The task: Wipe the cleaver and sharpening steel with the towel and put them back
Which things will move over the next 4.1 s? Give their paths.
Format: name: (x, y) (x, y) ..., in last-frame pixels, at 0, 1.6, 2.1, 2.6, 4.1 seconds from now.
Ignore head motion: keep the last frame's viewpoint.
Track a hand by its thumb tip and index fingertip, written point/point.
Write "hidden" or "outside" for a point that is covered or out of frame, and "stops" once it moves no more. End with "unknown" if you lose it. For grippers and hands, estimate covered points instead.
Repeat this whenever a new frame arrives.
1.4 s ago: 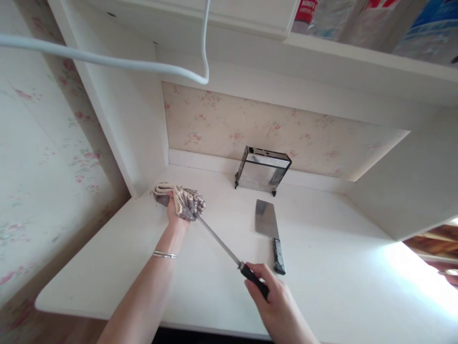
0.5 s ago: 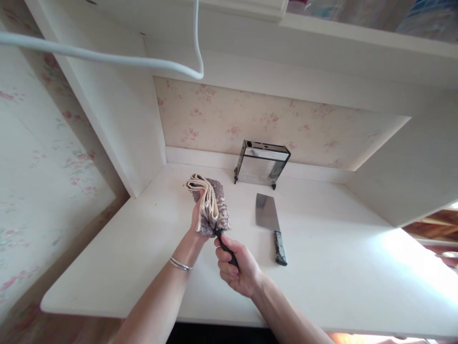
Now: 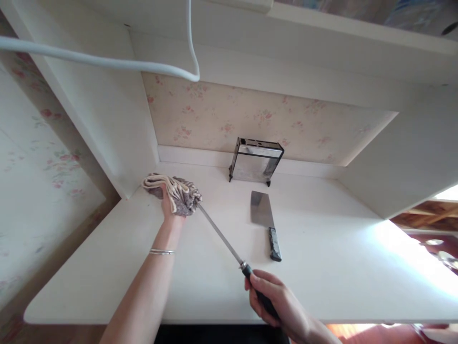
gray-brown patterned towel: hidden (244, 228) (317, 211) (320, 237) (320, 237)
black-handled sharpening steel: (241, 263) hidden (239, 228) stops
steel cleaver with dark handle: (266, 219) (266, 219) (266, 219) (266, 219) (323, 160)
right hand: (250, 268)/(247, 285) (267, 222)/(257, 209) (334, 221)/(325, 205) (337, 231)/(341, 225) (344, 163)/(349, 154)

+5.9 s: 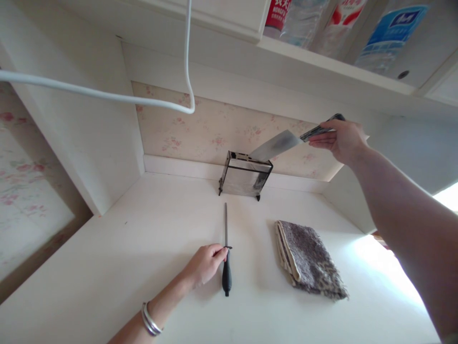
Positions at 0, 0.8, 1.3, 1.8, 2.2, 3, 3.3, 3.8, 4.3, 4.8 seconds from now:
black-handled sharpening steel: (227, 249) (227, 249) (227, 249) (227, 249) (237, 178) (240, 110) (246, 113) (261, 129) (253, 151) (254, 151)
steel cleaver with dark handle: (291, 140) (288, 141) (275, 152) (270, 155) stops
left hand: (228, 247)/(224, 263) (226, 243)/(223, 259) (227, 242)/(226, 256) (227, 253)/(232, 260) (243, 183)/(243, 180) (248, 105)/(242, 107) (253, 110)/(248, 110) (268, 131)/(260, 129) (258, 155)/(251, 154) (231, 154)/(227, 155)
right hand: (322, 127)/(321, 128) (306, 124)/(307, 127) (274, 144)/(276, 147) (266, 151)/(268, 151) (290, 170)/(288, 170) (282, 203)/(280, 203) (281, 204)/(279, 204) (279, 205)/(276, 206) (277, 206)/(274, 207) (275, 184)/(275, 181)

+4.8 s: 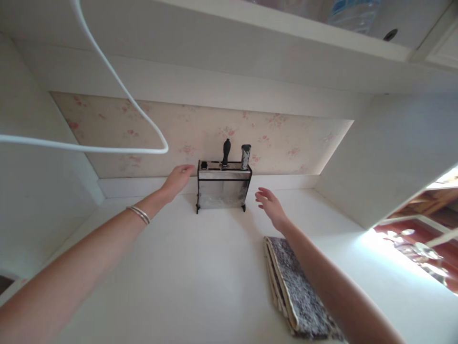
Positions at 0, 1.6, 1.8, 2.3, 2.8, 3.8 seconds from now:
black-handled sharpening steel: (225, 159) (300, 168) stops
steel cleaver with dark handle: (245, 159) (323, 169) stops
black and silver knife holder: (223, 186) (289, 195) stops
left hand: (196, 167)/(195, 167) (267, 225)/(266, 196) (261, 234)/(263, 211) (190, 316)/(197, 313) (186, 331)/(193, 318) (177, 343)/(190, 328)
right hand: (256, 194)/(257, 189) (313, 197)/(316, 180) (314, 210)/(318, 198) (307, 281)/(303, 259) (223, 311)/(220, 321) (168, 326)/outside

